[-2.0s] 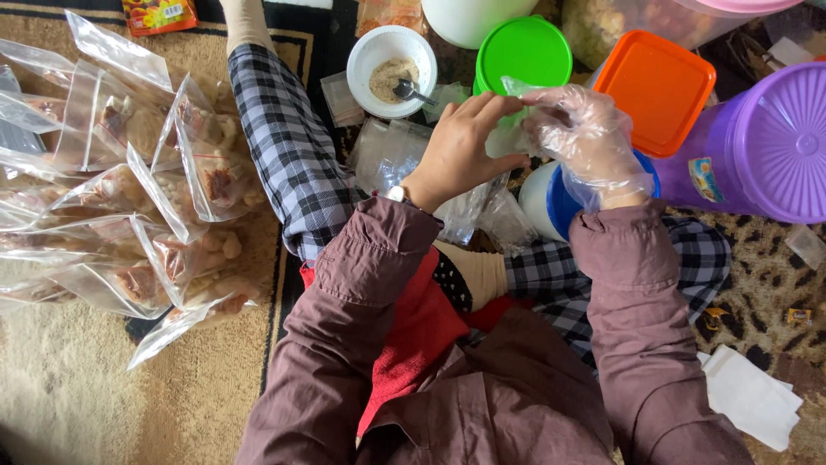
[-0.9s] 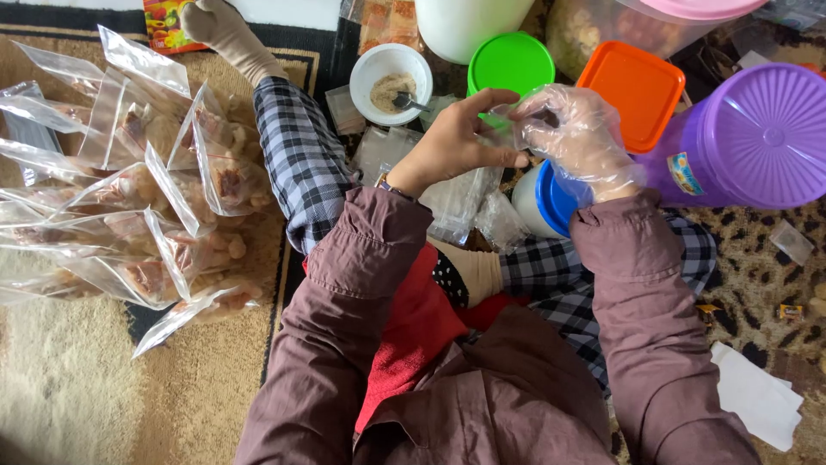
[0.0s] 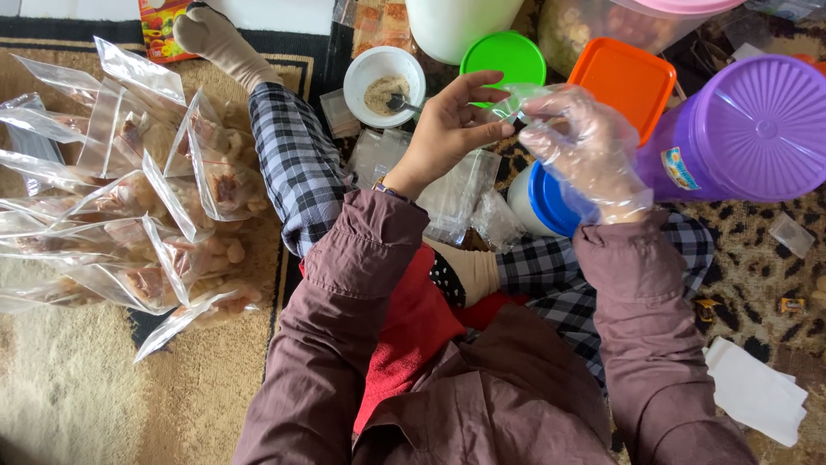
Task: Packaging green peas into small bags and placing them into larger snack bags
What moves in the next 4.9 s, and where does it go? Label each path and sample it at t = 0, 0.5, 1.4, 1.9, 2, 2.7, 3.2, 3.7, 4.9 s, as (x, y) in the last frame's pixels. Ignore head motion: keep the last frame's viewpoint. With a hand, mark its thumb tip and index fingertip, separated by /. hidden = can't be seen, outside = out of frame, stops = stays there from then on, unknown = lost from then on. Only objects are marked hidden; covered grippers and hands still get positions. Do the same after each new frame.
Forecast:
small clear zip bag: (506, 111) (501, 118) (504, 113) (473, 97) (463, 90) (460, 71) (448, 62) (439, 70) (443, 73)
round green lid: (503, 65) (503, 65) (503, 65) (503, 65) (503, 65) (493, 58) (499, 59) (561, 33) (613, 92)
left hand: (508, 131)/(501, 78) (509, 137)/(496, 66) (509, 127)/(504, 77) (488, 108)/(475, 63) (479, 98)/(457, 52) (474, 86)/(451, 33) (462, 70)/(441, 25) (458, 69)/(432, 36) (468, 78)/(441, 39)
right hand: (524, 132)/(529, 109) (512, 130)/(526, 111) (523, 118)/(527, 94) (531, 91)/(532, 58) (528, 88)/(542, 39) (486, 107)/(486, 52) (489, 106)/(490, 49) (602, 38)/(594, 31) (526, 82)/(527, 91)

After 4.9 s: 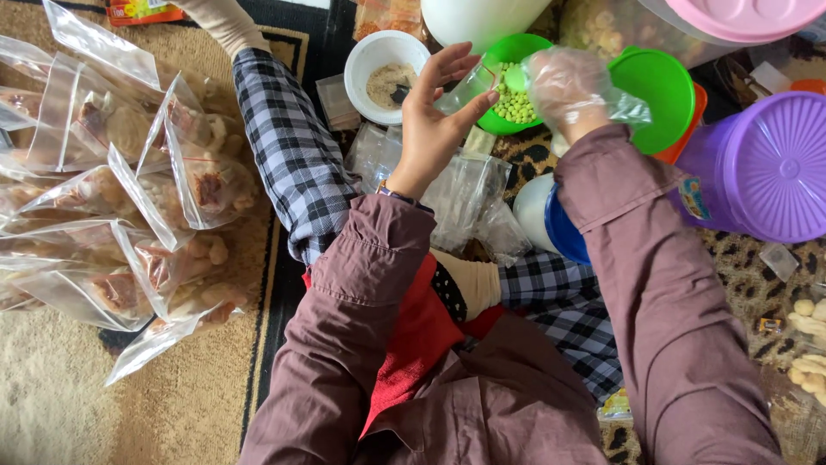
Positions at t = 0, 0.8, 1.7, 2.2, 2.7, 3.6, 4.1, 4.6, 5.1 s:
small clear zip bag: (467, 88) (475, 85) (456, 177) (411, 193) (403, 184) (400, 197) (398, 192) (402, 194) (404, 196)
white plastic spoon: (521, 80) (511, 87) (514, 110) (514, 110) (514, 110) (514, 110) (514, 110) (514, 110) (495, 141)
crumpled pack of small clear bags: (502, 230) (502, 230) (502, 230) (502, 230) (501, 212) (497, 165) (512, 193) stops
left hand: (495, 97)/(468, 48) (498, 95)/(475, 50) (470, 192)/(455, 151) (423, 194)/(399, 172) (412, 187)/(388, 168) (414, 197)/(390, 177) (415, 194)/(386, 173) (417, 191)/(395, 172) (419, 195)/(394, 174)
right hand: (541, 87)/(540, 97) (497, 100)/(509, 59) (632, 230)/(646, 215) (586, 254)/(602, 243) (519, 226)/(524, 190) (514, 166)/(551, 133) (460, 203)/(470, 186) (502, 161)/(552, 129) (493, 161)/(503, 154)

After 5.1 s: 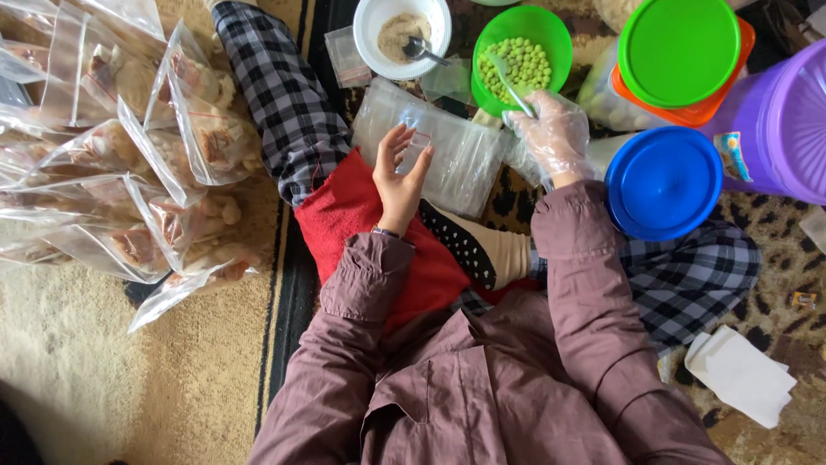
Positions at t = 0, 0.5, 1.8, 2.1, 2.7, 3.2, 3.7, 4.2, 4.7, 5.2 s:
small clear zip bag: (413, 150) (416, 148) (419, 151) (417, 150) (460, 64) (501, 50) (518, 61) (520, 56) (502, 58) (432, 100)
white plastic spoon: (512, 90) (511, 73) (526, 94) (527, 99) (540, 86) (556, 82) (573, 72) (580, 36) (559, 82) (530, 99)
left hand: (429, 149)/(403, 126) (438, 153)/(401, 125) (440, 153)/(402, 122) (438, 153)/(399, 123) (473, 73)/(465, 22) (503, 68)/(517, 14) (518, 74)/(538, 23) (532, 72)/(530, 17) (517, 64)/(499, 14) (450, 105)/(421, 65)
right hand: (510, 114)/(522, 107) (518, 80)/(517, 68) (544, 86)/(547, 85) (553, 100)/(552, 99) (587, 106)/(580, 102) (603, 95)/(593, 96) (608, 78)/(609, 65) (595, 28)/(598, 21) (575, 95)/(575, 87) (542, 93)/(539, 91)

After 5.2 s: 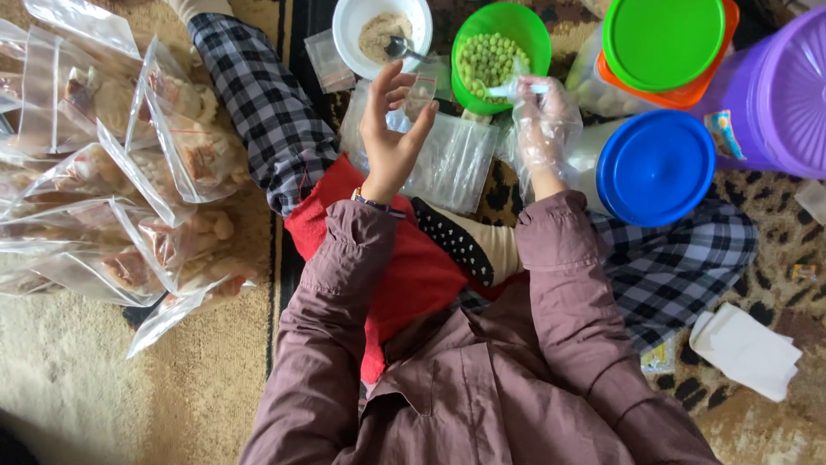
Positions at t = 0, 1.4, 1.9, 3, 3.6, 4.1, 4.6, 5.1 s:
small clear zip bag: (413, 99) (487, 49) (484, 48) (477, 181) (496, 190) (500, 177) (500, 171) (487, 165)
white plastic spoon: (512, 90) (551, 52) (566, 49) (493, 93) stops
left hand: (432, 104)/(398, 66) (490, 62)/(497, 10) (498, 59)/(490, 7) (506, 194)/(443, 123) (491, 200)/(482, 169) (487, 197)/(477, 168) (483, 195)/(471, 163) (480, 196)/(462, 161)
right hand: (523, 83)/(521, 82) (582, 60)/(583, 50) (610, 53)/(610, 48) (522, 161)/(521, 157) (536, 174)/(535, 162) (506, 196)/(510, 177) (484, 212)/(495, 188) (493, 212)/(502, 185)

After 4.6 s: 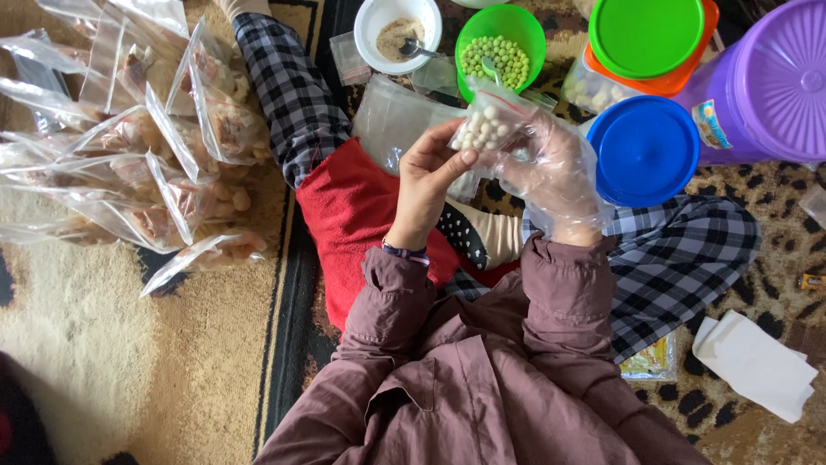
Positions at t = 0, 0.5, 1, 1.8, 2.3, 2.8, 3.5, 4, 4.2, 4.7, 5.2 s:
small clear zip bag: (488, 121) (476, 115) (477, 142) (437, 145) (440, 143) (442, 139) (433, 143) (436, 145) (432, 140) (482, 42) (495, 51)
white plastic spoon: (492, 68) (492, 68) (492, 68) (492, 68) (492, 68) (505, 57) (500, 70) (500, 80) (505, 77) (561, 26) (549, 33)
left hand: (475, 150)/(466, 123) (471, 148)/(456, 117) (469, 145)/(465, 131) (467, 147)/(432, 110) (473, 147)/(437, 105) (461, 140)/(432, 104) (456, 142)/(428, 119) (454, 145)/(427, 120) (451, 138)/(425, 115) (499, 50)/(477, 15) (512, 56)/(492, 25)
right hand: (470, 153)/(480, 128) (479, 156)/(488, 129) (482, 156)/(488, 146) (503, 105)/(511, 100) (491, 113)/(531, 91) (528, 59)/(526, 58) (526, 67)/(521, 67) (541, 76)/(529, 92) (548, 83)/(540, 94) (622, 61)/(605, 56) (593, 68)/(583, 59)

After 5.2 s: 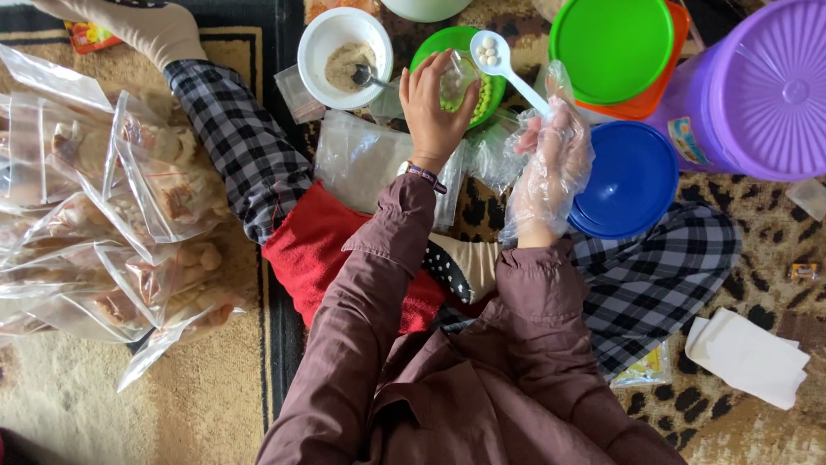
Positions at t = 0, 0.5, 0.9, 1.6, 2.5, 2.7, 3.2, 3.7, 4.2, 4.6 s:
small clear zip bag: (457, 81) (453, 79) (451, 84) (452, 85) (468, 201) (477, 216) (484, 217) (476, 194) (473, 166) (471, 169)
white plastic spoon: (511, 76) (503, 75) (505, 73) (514, 78) (469, 107) stops
left hand: (477, 84)/(451, 55) (472, 84)/(446, 53) (472, 87)/(442, 54) (472, 90)/(443, 56) (479, 208)/(451, 168) (476, 213)/(470, 192) (478, 213)/(471, 195) (473, 193)/(469, 174) (472, 159)/(471, 145) (465, 168)/(462, 152)
right hand: (563, 115)/(552, 100) (551, 112)/(545, 100) (557, 117)/(550, 100) (570, 123)/(557, 97) (508, 197)/(497, 188) (514, 210)/(498, 202) (497, 242)/(488, 233) (497, 210)/(488, 199) (466, 170)/(470, 160) (473, 184)/(469, 170)

